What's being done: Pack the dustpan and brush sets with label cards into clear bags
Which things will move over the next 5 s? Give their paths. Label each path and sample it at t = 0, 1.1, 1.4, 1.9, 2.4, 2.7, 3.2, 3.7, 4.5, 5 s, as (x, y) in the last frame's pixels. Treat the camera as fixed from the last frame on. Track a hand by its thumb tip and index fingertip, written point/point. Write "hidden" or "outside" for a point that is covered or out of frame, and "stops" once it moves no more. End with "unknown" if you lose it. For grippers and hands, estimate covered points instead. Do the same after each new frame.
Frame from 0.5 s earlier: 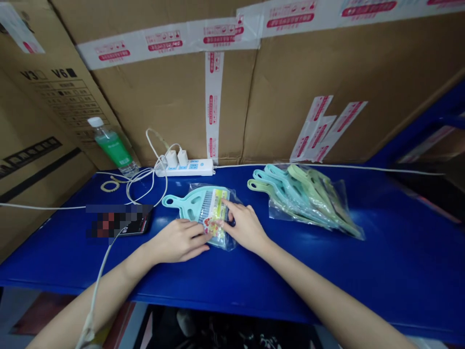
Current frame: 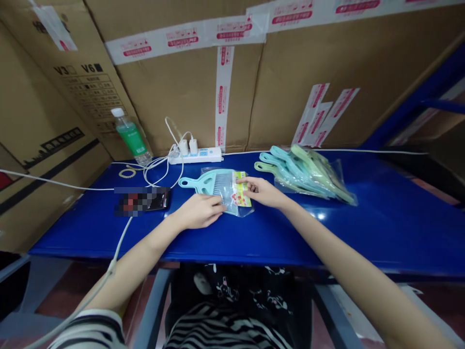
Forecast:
light blue dustpan: (214, 185) (225, 204) (226, 203) (222, 196) (222, 196) (225, 194) (225, 197) (229, 187) (232, 191) (232, 199)
light blue hand brush: (214, 184) (221, 203) (221, 202) (217, 197) (216, 198) (218, 196) (219, 199) (227, 185) (230, 190) (232, 198)
clear plastic bag: (225, 192) (235, 209) (237, 208) (225, 199) (223, 200) (224, 198) (224, 202) (236, 190) (150, 175) (151, 175)
yellow label card: (242, 189) (207, 167) stops
left hand: (221, 212)/(223, 211) (202, 197)/(210, 191) (204, 192)/(204, 189) (201, 187)/(199, 192) (194, 187)/(195, 196) (194, 185)/(195, 195) (197, 185)/(197, 195) (215, 204)/(222, 197) (135, 194)/(144, 196) (208, 199)/(209, 193)
right hand: (243, 193)/(232, 187) (216, 162)/(206, 158) (214, 161)/(207, 159) (241, 193)/(246, 199) (235, 195)/(233, 186) (237, 192)/(236, 185) (236, 191)/(238, 187) (245, 180)/(243, 178) (246, 184)/(243, 180) (248, 184)/(241, 184)

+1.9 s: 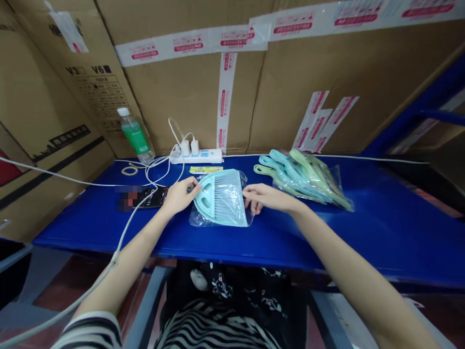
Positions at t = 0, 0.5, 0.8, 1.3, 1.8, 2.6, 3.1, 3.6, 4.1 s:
light blue dustpan: (220, 197) (220, 197) (223, 195) (223, 197) (228, 187) (230, 191) (230, 199) (227, 192) (230, 180)
light blue hand brush: (215, 197) (214, 198) (216, 196) (217, 199) (225, 186) (228, 190) (230, 199) (229, 189) (233, 193)
clear plastic bag: (223, 200) (221, 201) (222, 198) (222, 201) (233, 188) (153, 172) stops
left hand: (200, 187)/(198, 192) (193, 187)/(194, 195) (194, 185)/(194, 194) (196, 185)/(196, 194) (213, 204)/(219, 197) (136, 190)/(145, 193) (207, 199)/(208, 193) (210, 200)/(213, 194) (210, 191)/(214, 189)
right hand: (239, 194)/(243, 200) (233, 196)/(232, 187) (234, 193)/(234, 187) (233, 192)/(236, 189) (242, 181)/(241, 180) (243, 185)/(241, 182) (245, 186)/(239, 185) (220, 212)/(228, 212) (233, 208)/(237, 210)

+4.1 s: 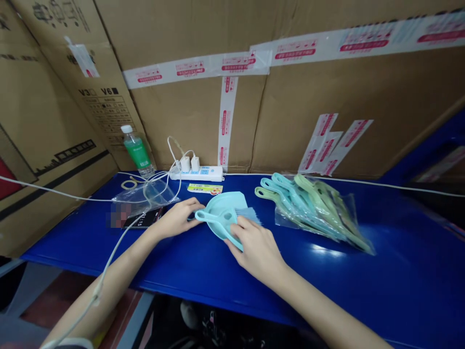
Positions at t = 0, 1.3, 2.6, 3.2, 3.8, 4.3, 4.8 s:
light blue dustpan: (226, 207) (240, 180) stops
light blue hand brush: (228, 222) (253, 215) (264, 243) (265, 242) (262, 232) (257, 228) (257, 228)
light green dustpan: (325, 201) (325, 201) (325, 201) (337, 197) (335, 194) (333, 191) (284, 189)
green brush with grey bristles: hidden hidden hidden (335, 194) (332, 192) (329, 189) (278, 183)
clear plastic bag: (339, 210) (339, 210) (339, 210) (361, 209) (369, 212) (376, 214) (320, 202)
pile of bagged dustpan sets: (300, 207) (300, 207) (314, 210) (318, 202) (309, 200) stops
left hand: (203, 218)/(208, 215) (216, 174)/(224, 169) (233, 231)/(244, 229) (235, 225)/(247, 225) (228, 219)/(243, 216) (230, 219)/(244, 215) (221, 186)/(229, 184)
right hand: (227, 240)/(232, 243) (235, 230)/(240, 230) (283, 204)/(268, 194) (285, 196)/(269, 189) unknown

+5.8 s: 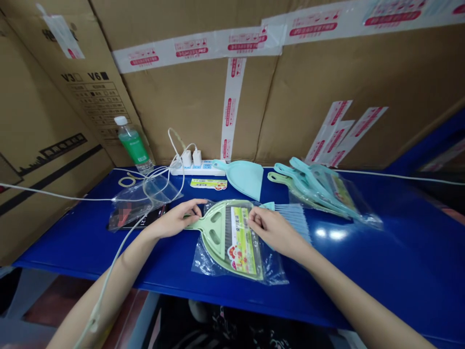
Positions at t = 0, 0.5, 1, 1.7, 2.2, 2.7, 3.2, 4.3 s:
light green dustpan: (229, 238) (229, 231) (225, 235) (220, 239) (221, 238) (218, 240) (236, 210) (242, 223)
green brush with grey bristles: (223, 232) (223, 226) (216, 230) (203, 233) (206, 232) (209, 234) (228, 202) (240, 222)
clear plastic bag: (240, 244) (238, 239) (234, 242) (227, 245) (228, 244) (209, 241) (236, 215) (137, 190)
yellow label card: (242, 240) (241, 234) (258, 207) (204, 182) (208, 183) stops
left hand: (199, 218)/(209, 204) (199, 216)/(208, 201) (194, 219)/(207, 204) (189, 220)/(201, 201) (198, 212)/(198, 194) (189, 203)/(193, 187) (215, 236)/(223, 222) (207, 225)/(211, 214)
right hand: (248, 220)/(253, 225) (243, 228)/(235, 206) (268, 200)/(253, 195) (214, 176)/(205, 176) (232, 201)/(228, 202) (235, 222)/(234, 198) (253, 195)/(258, 170) (253, 200)/(249, 177)

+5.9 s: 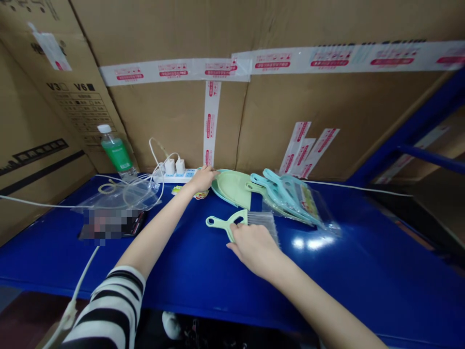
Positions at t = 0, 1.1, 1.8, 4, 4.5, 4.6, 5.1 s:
green brush with grey bristles: (246, 227) (246, 246) stops
light blue dustpan: (289, 192) hidden (214, 225) (210, 234) (210, 234) (211, 234) (205, 231)
light blue hand brush: (287, 190) hidden (209, 220) (203, 232) (204, 231) (204, 231) (198, 230)
clear plastic bag: (307, 202) hidden (225, 237) (205, 241) (206, 241) (207, 241) (202, 242)
left hand: (213, 178)/(219, 176) (189, 222)/(200, 222) (195, 236)/(199, 207) (181, 225)/(196, 212) (182, 225)/(196, 211) (182, 225)/(196, 211) (183, 222)/(195, 208)

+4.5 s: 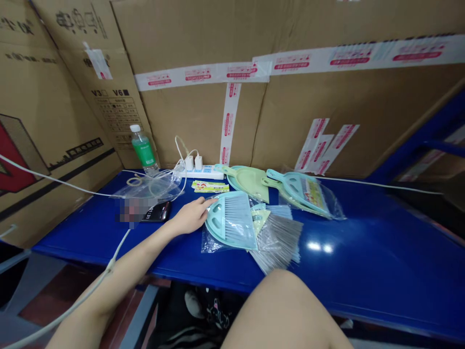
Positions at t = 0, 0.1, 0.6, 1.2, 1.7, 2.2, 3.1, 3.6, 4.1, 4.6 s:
light blue dustpan: (231, 220) (232, 220) (226, 217) (237, 217) (242, 208) (240, 208) (230, 202) (245, 199) (249, 179) (262, 180)
light blue hand brush: (225, 217) (225, 217) (220, 216) (229, 214) (235, 204) (232, 203) (229, 198) (246, 200) (264, 234) (259, 235)
clear plastic bag: (228, 226) (229, 226) (224, 227) (232, 224) (233, 209) (145, 171) (156, 182) stops
left hand: (206, 211)/(217, 200) (206, 211)/(217, 200) (207, 208)/(216, 197) (211, 205)/(218, 193) (205, 213)/(216, 207) (135, 198)/(144, 188) (207, 212)/(211, 200) (220, 208)/(226, 194) (231, 179)/(230, 174) (238, 184)/(242, 188)

